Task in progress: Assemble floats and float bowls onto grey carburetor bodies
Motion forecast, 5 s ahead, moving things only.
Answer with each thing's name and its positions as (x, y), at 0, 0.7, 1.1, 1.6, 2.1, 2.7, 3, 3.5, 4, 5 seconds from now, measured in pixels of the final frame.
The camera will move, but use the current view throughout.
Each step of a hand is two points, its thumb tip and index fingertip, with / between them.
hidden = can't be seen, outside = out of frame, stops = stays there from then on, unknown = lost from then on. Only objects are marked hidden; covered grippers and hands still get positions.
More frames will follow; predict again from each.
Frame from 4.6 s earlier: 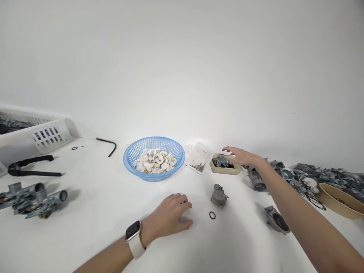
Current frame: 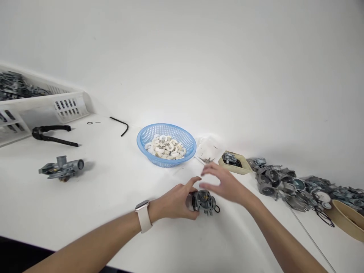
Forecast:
white plastic float: hidden (190, 151) (220, 198) (208, 197) (206, 198) (215, 201) (222, 212) (225, 208) (213, 196) (203, 196)
left hand: (197, 216)/(203, 182) (196, 214)/(206, 193) (199, 218)/(203, 187) (196, 208)/(193, 199) (199, 214)/(198, 189) (202, 218)/(200, 191) (202, 216)/(199, 191) (204, 219)/(203, 186) (195, 208)/(203, 191) (203, 205)/(203, 192)
right hand: (200, 185)/(198, 175) (184, 155)/(190, 153) (213, 209)/(214, 197) (206, 208)/(200, 194) (206, 206)/(198, 195) (218, 209)/(207, 193) (224, 231)/(217, 198) (229, 219)/(220, 196) (215, 202)/(214, 191) (215, 162)/(213, 160)

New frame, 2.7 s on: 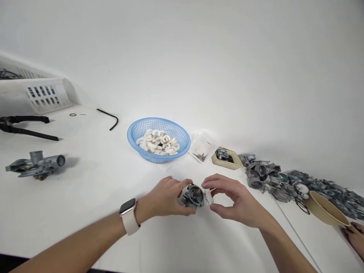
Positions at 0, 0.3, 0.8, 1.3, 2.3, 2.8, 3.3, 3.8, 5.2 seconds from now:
white plastic float: (208, 196) (216, 208) (218, 203) (206, 192) (196, 192) stops
left hand: (194, 213)/(193, 187) (195, 211)/(192, 187) (197, 214)/(196, 182) (188, 203)/(196, 187) (196, 200)/(196, 187) (197, 200)/(196, 188) (197, 199)/(196, 187) (197, 199)/(197, 187) (194, 195)/(198, 186)
right hand: (211, 204)/(201, 189) (217, 227)/(210, 194) (222, 213)/(214, 192) (208, 197)/(207, 186) (208, 158)/(207, 155) (198, 158)/(198, 153) (198, 155)/(199, 153) (204, 178)/(203, 177) (207, 189)/(201, 186)

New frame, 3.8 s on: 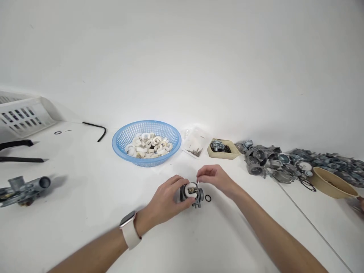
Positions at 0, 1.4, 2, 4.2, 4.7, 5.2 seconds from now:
grey carburetor body: (24, 191) (24, 191) (24, 191) (9, 196) (155, 185) (185, 181)
left hand: (192, 198)/(191, 185) (190, 194)/(192, 184) (191, 196)/(192, 184) (7, 172)/(2, 173) (165, 199)/(156, 174) (196, 199)/(184, 171)
right hand: (197, 175)/(197, 174) (202, 185)/(195, 184) (199, 196)/(196, 188) unknown

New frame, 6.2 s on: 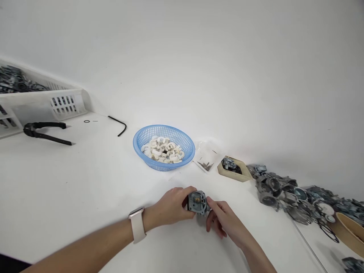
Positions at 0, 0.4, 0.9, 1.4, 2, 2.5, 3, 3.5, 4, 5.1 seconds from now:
grey carburetor body: (197, 202) (198, 204) (197, 204) (200, 210) (201, 211) (201, 211) stops
white plastic float: hidden hidden (169, 155) (220, 197) (201, 208) (200, 208) (200, 208) (201, 210) (201, 208) (204, 207)
left hand: (193, 214)/(199, 200) (198, 218)/(197, 198) (201, 220)/(198, 193) (199, 223)/(203, 198) (198, 223)/(204, 198) (200, 217)/(205, 203) (200, 215)/(205, 203) (206, 221)/(203, 204) (206, 218)/(209, 204) (206, 213)/(211, 200)
right hand: (206, 197)/(204, 217) (186, 153)/(190, 160) (167, 153)/(168, 156) (215, 198)/(214, 192) (215, 195)/(211, 184) (200, 166)/(200, 161) (201, 167)/(202, 164) (206, 161)/(204, 164) (216, 201)/(209, 195) (216, 207)/(207, 203)

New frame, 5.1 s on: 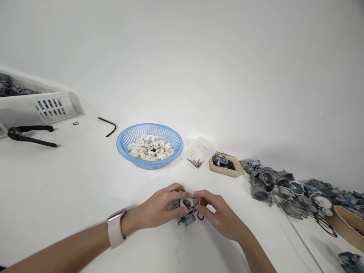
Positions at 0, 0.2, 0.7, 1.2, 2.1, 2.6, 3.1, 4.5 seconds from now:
left hand: (187, 210)/(195, 197) (189, 210)/(196, 199) (190, 212)/(190, 201) (192, 215)/(185, 200) (187, 213)/(188, 201) (188, 212)/(187, 194) (174, 183)/(177, 177) (184, 220)/(193, 201)
right hand: (198, 204)/(189, 199) (196, 204)/(191, 193) (195, 202)/(194, 191) (197, 208)/(191, 194) (196, 211)/(190, 193) (196, 213)/(189, 195) (184, 226)/(183, 198) outside

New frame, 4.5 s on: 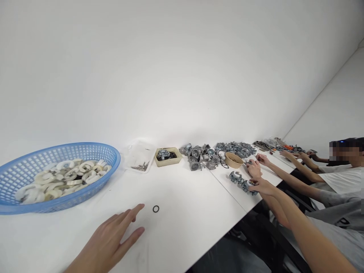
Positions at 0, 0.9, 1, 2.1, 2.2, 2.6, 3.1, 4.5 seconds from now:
grey carburetor body: (250, 187) (201, 197) (201, 197) (201, 197) (201, 197) hidden hidden hidden
grey carburetor body: (163, 155) (163, 155) (163, 155) (163, 155) (163, 155) (160, 157) (163, 154) (133, 214)
left hand: (138, 228)/(143, 205) (142, 233)/(147, 211) (142, 235)/(148, 212) (141, 233)/(144, 214) (140, 233)/(143, 213) (141, 229)/(142, 211) (138, 229)/(142, 210) (135, 226)/(132, 210)

